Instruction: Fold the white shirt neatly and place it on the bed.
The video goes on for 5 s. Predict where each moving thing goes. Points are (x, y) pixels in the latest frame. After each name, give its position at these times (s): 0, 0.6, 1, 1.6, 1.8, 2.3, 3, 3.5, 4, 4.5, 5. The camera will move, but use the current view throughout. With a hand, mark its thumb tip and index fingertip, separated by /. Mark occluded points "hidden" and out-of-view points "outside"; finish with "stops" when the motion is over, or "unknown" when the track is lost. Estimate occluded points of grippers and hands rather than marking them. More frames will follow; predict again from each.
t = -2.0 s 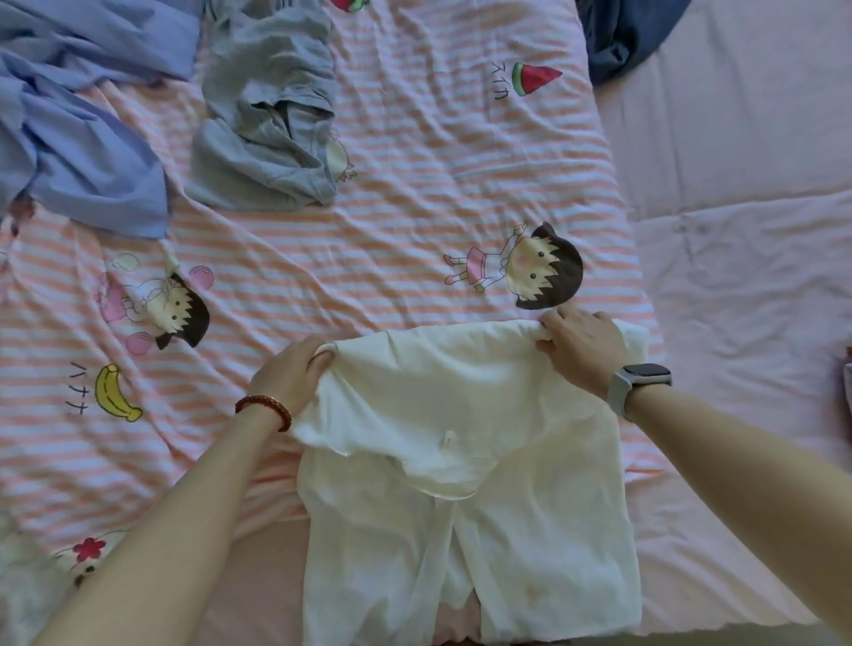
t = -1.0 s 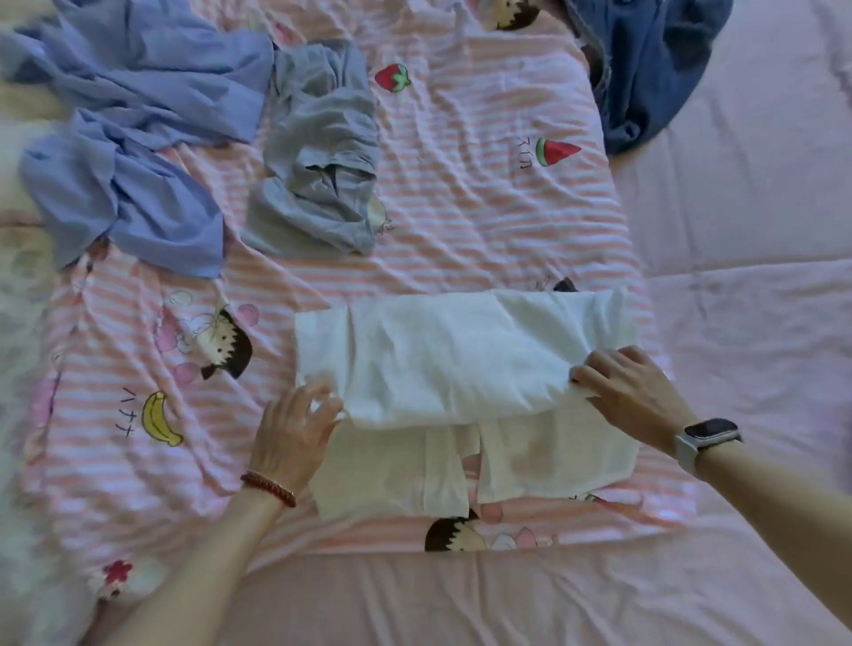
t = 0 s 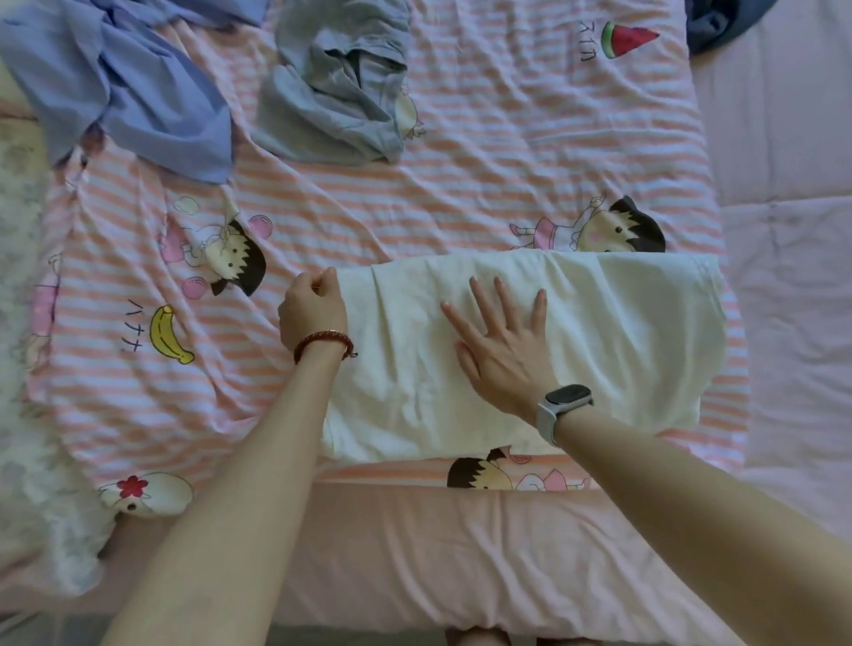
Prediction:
white shirt: (559, 340) (504, 346) (504, 334) (481, 343) (487, 340) (526, 314) (427, 345) (403, 361) (413, 344) (392, 362) (394, 359)
left hand: (323, 262)/(321, 275) (471, 345)/(454, 297) (489, 348)/(460, 303) (563, 390)/(556, 346) (563, 391)/(554, 350) (480, 334)/(499, 331) (457, 347)/(395, 338) (318, 348)/(328, 358) (418, 372)/(403, 330) (359, 341)/(315, 311) (341, 323)/(295, 302)
right hand: (459, 343)/(449, 306) (585, 307)/(582, 270) (699, 277)/(722, 253) (664, 325)/(670, 333) (668, 328)/(673, 342) (607, 297)/(601, 295) (526, 379)/(518, 340) (470, 410)/(457, 386) (448, 378)/(438, 343) (492, 388)/(494, 359) (468, 327)/(494, 296)

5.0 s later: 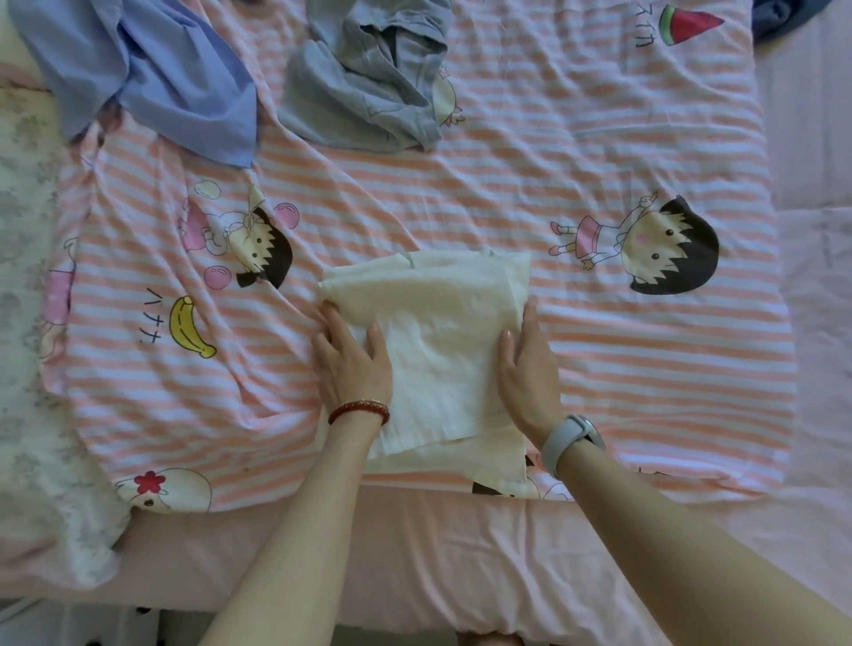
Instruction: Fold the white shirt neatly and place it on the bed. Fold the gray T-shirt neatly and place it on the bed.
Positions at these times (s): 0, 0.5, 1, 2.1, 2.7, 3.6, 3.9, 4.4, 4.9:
white shirt: (429, 362) (435, 376) (544, 503) outside outside outside stops
left hand: (371, 321)/(323, 298) (395, 332)/(364, 300) (496, 453)/(470, 415) outside outside outside outside outside (256, 439)/(244, 391)
right hand: (505, 331)/(532, 298) (493, 344)/(510, 312) (666, 495)/(653, 449) outside outside outside outside outside (442, 301)/(418, 267)

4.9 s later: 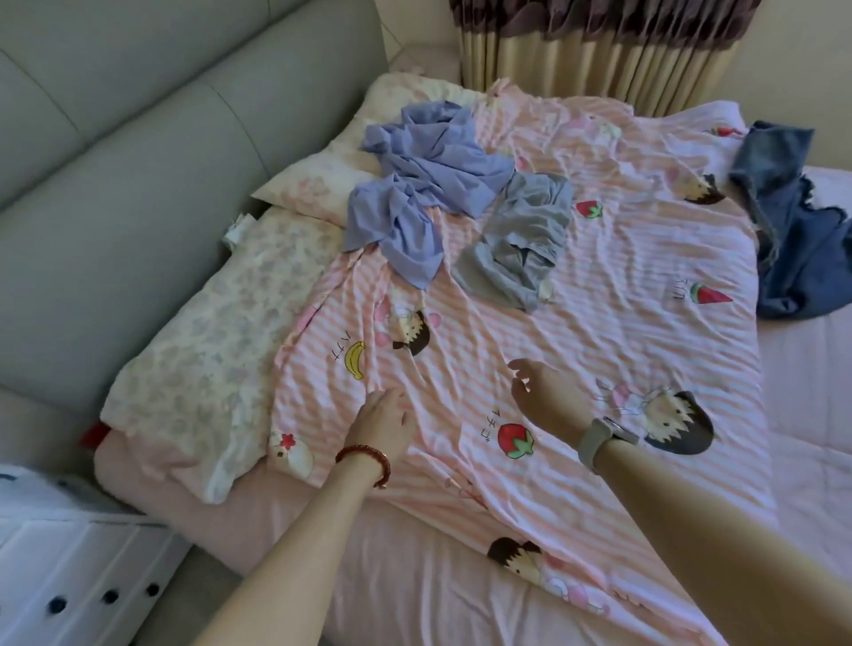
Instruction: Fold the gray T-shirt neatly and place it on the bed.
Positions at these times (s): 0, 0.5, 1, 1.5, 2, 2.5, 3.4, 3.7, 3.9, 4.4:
gray T-shirt with dog print: (519, 240) (517, 239) (527, 270) (561, 410) (606, 463) (769, 488) (623, 521) (645, 491) (647, 526) (797, 631)
left hand: (407, 403)/(404, 384) (443, 399)/(429, 360) (442, 390)/(437, 371) (566, 474)/(564, 435) (616, 494)/(618, 502) (725, 363)/(717, 370) (675, 339)/(684, 363) (792, 392)/(805, 407) (834, 380)/(812, 354) (834, 609)/(830, 541)
right hand: (517, 374)/(509, 358) (518, 293)/(535, 284) (524, 341)/(520, 339) (616, 564)/(614, 598) outside outside outside/(774, 597) (790, 448)/(792, 354) (815, 417)/(816, 421) outside

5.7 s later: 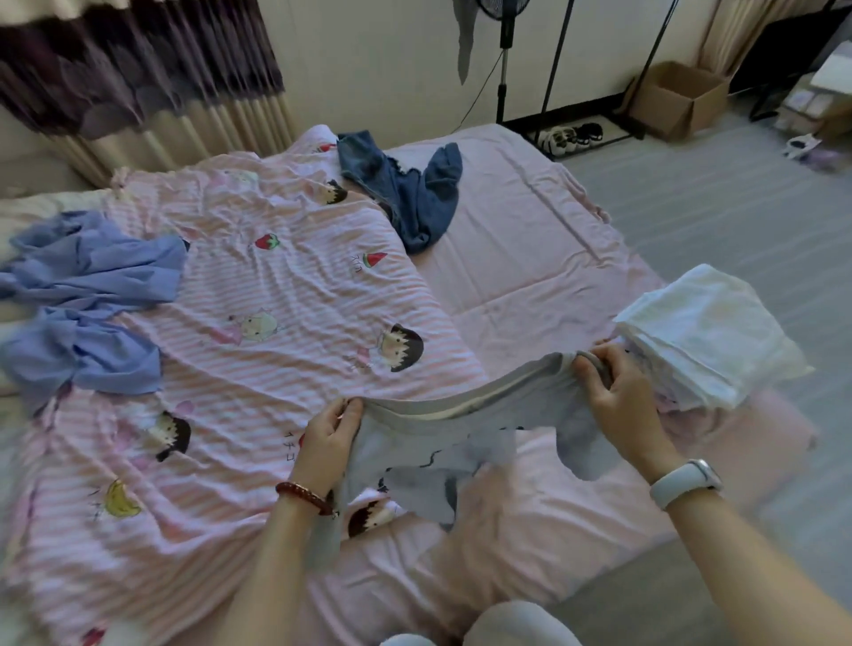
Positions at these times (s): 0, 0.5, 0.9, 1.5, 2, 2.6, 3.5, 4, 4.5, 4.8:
gray T-shirt with dog print: (459, 440) (435, 552) outside (377, 525) (329, 404) (342, 421) (339, 427) stops
left hand: (354, 396)/(366, 413) (311, 523)/(324, 544) outside (216, 484)/(233, 512) (239, 310)/(212, 297) (296, 533)/(290, 540) (272, 559)/(274, 553) (259, 560)/(265, 570) (285, 570)/(254, 570) (328, 474)/(314, 451)
right hand: (573, 356)/(576, 364) (526, 498)/(534, 515) (575, 547)/(569, 542) (457, 391)/(470, 402) (364, 278)/(372, 248) (420, 490)/(432, 492) (433, 488)/(438, 494) (451, 480)/(449, 480) (452, 492)/(470, 477) (428, 410)/(432, 401)

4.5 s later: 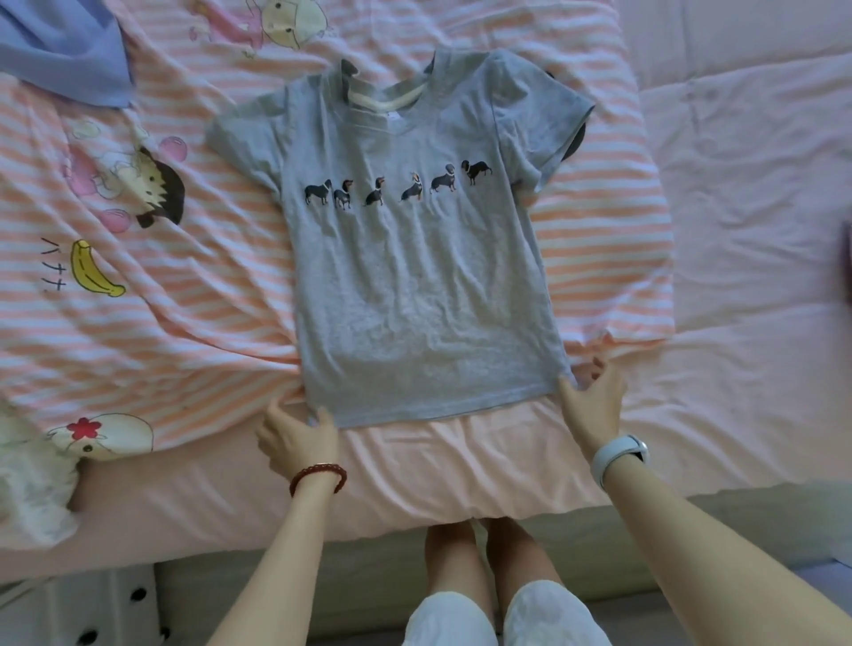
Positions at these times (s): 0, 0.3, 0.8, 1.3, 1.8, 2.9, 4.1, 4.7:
gray T-shirt with dog print: (415, 253) (415, 247) (415, 243) (420, 236) (421, 250) (392, 239) (426, 227) (416, 147)
left hand: (320, 411)/(281, 400) (392, 311)/(374, 271) (518, 177)/(495, 128) (532, 194)/(529, 142) (294, 174)/(277, 165) (330, 156)/(336, 151) (355, 115)/(342, 100) (310, 8)/outside
right hand: (560, 376)/(587, 360) (570, 253)/(574, 240) (582, 107)/(578, 119) (576, 118)/(594, 133) (435, 138)/(442, 115) (367, 123)/(348, 121) (465, 87)/(469, 83) outside

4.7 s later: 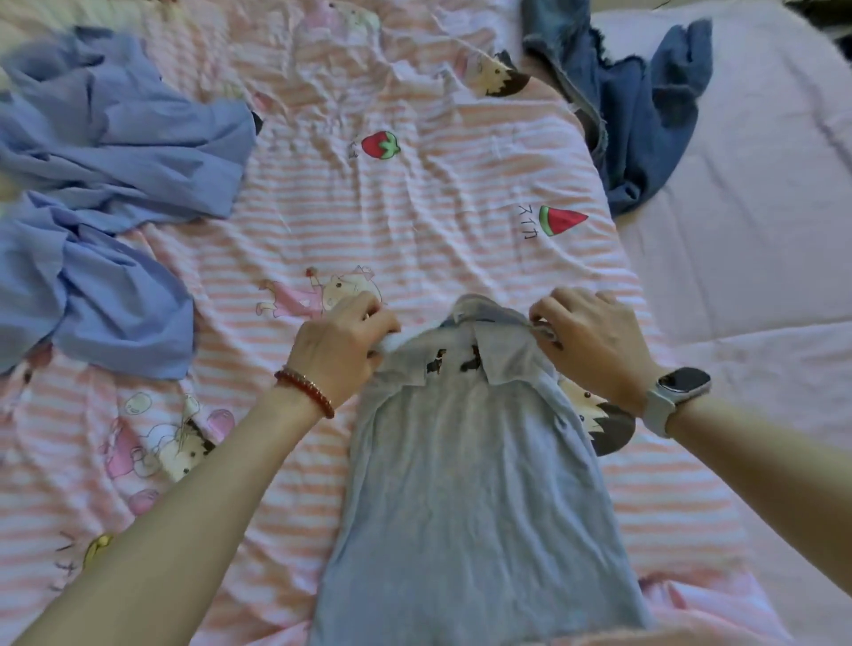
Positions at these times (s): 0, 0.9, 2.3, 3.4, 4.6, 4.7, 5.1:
gray T-shirt with dog print: (477, 473) (474, 510) (483, 458) (472, 452) (470, 450) (470, 453) (382, 461)
left hand: (377, 338)/(391, 329) (401, 415)/(391, 393) (402, 431)/(374, 387) (348, 481)/(345, 488) (456, 501)/(440, 457) (456, 498)/(443, 448) (310, 462)/(355, 453)
right hand: (538, 315)/(542, 320) (528, 395)/(530, 382) (580, 429)/(574, 389) (587, 464)/(579, 475) (572, 450)/(569, 450) (572, 448)/(579, 452) (394, 462)/(386, 442)

